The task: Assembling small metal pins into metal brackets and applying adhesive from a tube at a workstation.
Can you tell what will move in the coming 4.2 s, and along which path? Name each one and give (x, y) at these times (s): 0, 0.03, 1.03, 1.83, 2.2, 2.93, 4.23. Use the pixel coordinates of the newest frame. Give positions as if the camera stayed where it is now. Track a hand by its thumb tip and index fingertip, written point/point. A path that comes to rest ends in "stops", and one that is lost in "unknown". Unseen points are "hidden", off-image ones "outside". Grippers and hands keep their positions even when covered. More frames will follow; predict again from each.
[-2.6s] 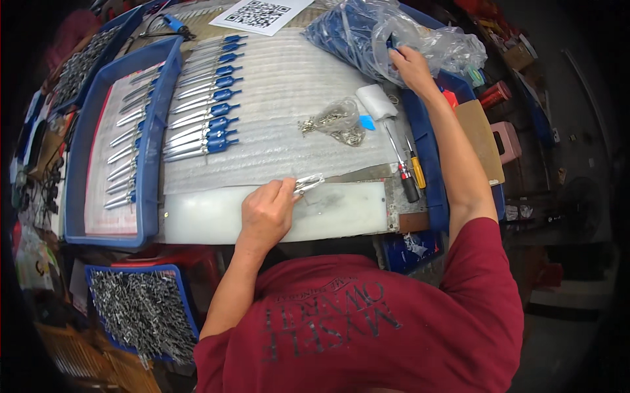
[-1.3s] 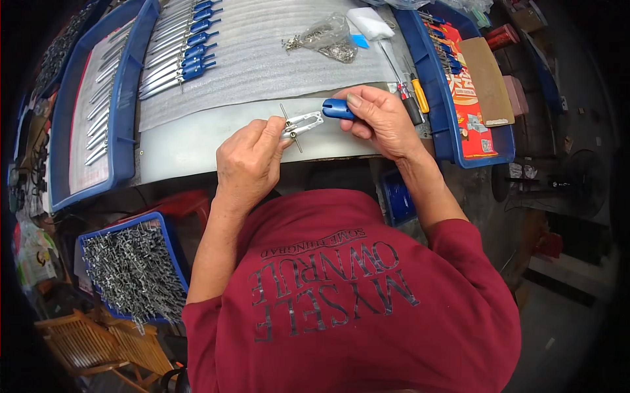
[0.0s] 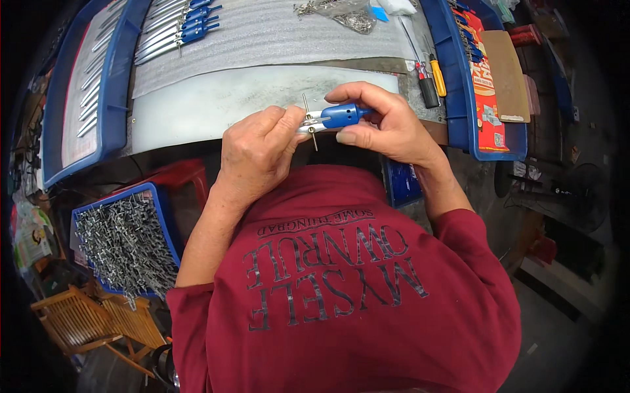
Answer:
metal compass body with cross screw: (309, 123) (309, 123) (313, 133) (312, 135) (313, 136) (313, 129) (305, 117)
blue plastic compass cap: (341, 116) (340, 116) (338, 128) (339, 132) (336, 133) (338, 126) (331, 110)
left hand: (300, 135)/(301, 114) (300, 136)/(301, 114) (306, 146)/(307, 125) (306, 151)/(306, 127) (306, 150)/(307, 127) (306, 145)/(306, 120) (296, 129)/(297, 108)
right hand: (341, 130)/(331, 102) (340, 132)/(331, 102) (339, 142)/(331, 118) unknown

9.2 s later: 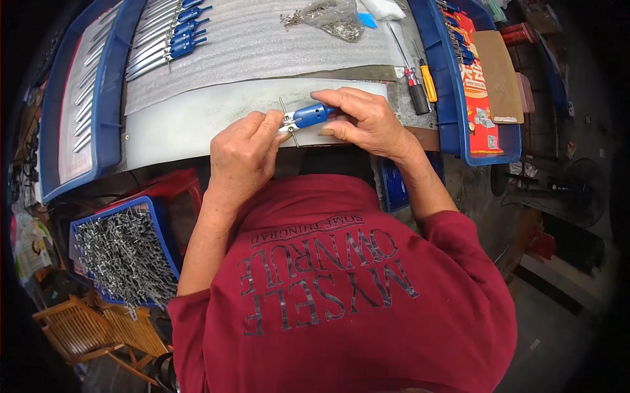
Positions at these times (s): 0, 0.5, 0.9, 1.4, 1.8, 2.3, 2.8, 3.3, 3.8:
metal compass body with cross screw: (286, 123) (278, 105) stops
blue plastic compass cap: (310, 115) (301, 97) stops
left hand: (280, 135)/(280, 117) (273, 116)/(270, 101) stops
right hand: (325, 129)/(317, 99) (348, 55)/(346, 46) (307, 32)/(308, 27) (291, 29)/(295, 27) (308, 46)/(314, 50) (318, 87)/(320, 89) (317, 88)/(320, 89) (318, 89)/(324, 90) (312, 88)/(322, 87)

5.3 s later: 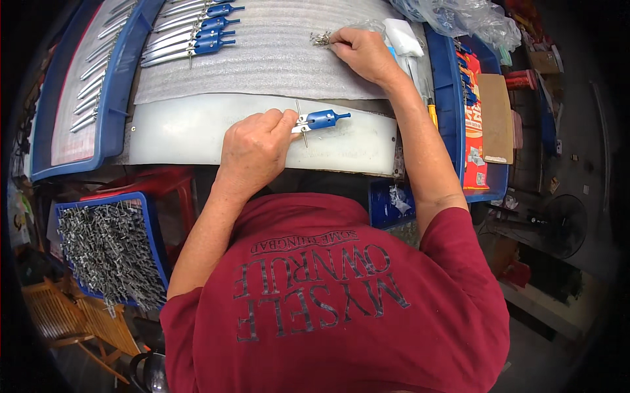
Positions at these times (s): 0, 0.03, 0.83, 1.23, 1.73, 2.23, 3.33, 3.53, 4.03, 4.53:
right hand: (333, 45)/(331, 41) (334, 45)/(332, 40) (345, 69)/(350, 72) (339, 117)/(342, 115) (335, 117)/(339, 114) (332, 117)/(338, 115) (331, 114)/(323, 110) (331, 118)/(326, 119) (341, 115)/(330, 121) (334, 121)/(329, 123)

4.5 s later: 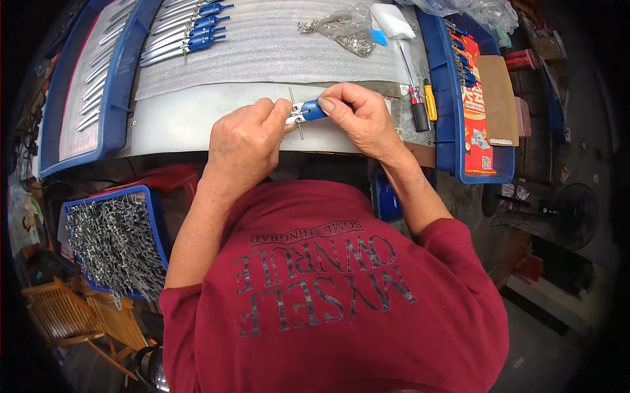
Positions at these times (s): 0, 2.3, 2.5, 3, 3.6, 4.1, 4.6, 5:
metal compass body with cross screw: (295, 114) (292, 119) (289, 118) (283, 114) (249, 98) (179, 65) stops
blue plastic compass cap: (314, 110) (315, 114) (313, 112) (307, 108) (273, 88) (197, 54) stops
left hand: (283, 127)/(287, 107) (286, 132)/(284, 112) (283, 129)/(282, 112) (277, 127)/(276, 108) (244, 112)/(241, 91) (179, 76)/(177, 61) (179, 67)/(179, 49) (179, 65)/(178, 51)
right hand: (322, 103)/(319, 105) (331, 97)/(318, 105) (334, 97)/(320, 103) (345, 86)/(325, 99) (347, 91)/(330, 102) (345, 98)/(331, 104) (343, 100)/(331, 104) unknown

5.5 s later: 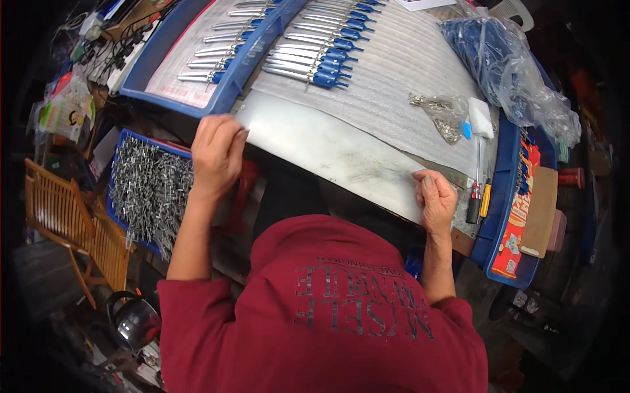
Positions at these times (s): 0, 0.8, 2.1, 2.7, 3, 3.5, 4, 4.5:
metal compass body with cross screw: hidden hidden (126, 244) (138, 194) (266, 182) (350, 160) (376, 138) (370, 137)
left hand: (243, 133)/(241, 129) (171, 211)/(161, 202) (139, 214)/(137, 213) (110, 194)/(109, 187) (238, 161)/(240, 159) (343, 130)/(345, 131) (366, 151)/(370, 133) (372, 151)/(372, 153)
right hand: (424, 178)/(414, 177) (436, 171)/(425, 168) (435, 171)/(425, 167) (419, 175)/(412, 173) (382, 189)/(380, 172) (361, 193)/(363, 186) (376, 175)/(368, 177) (373, 179)/(368, 180)

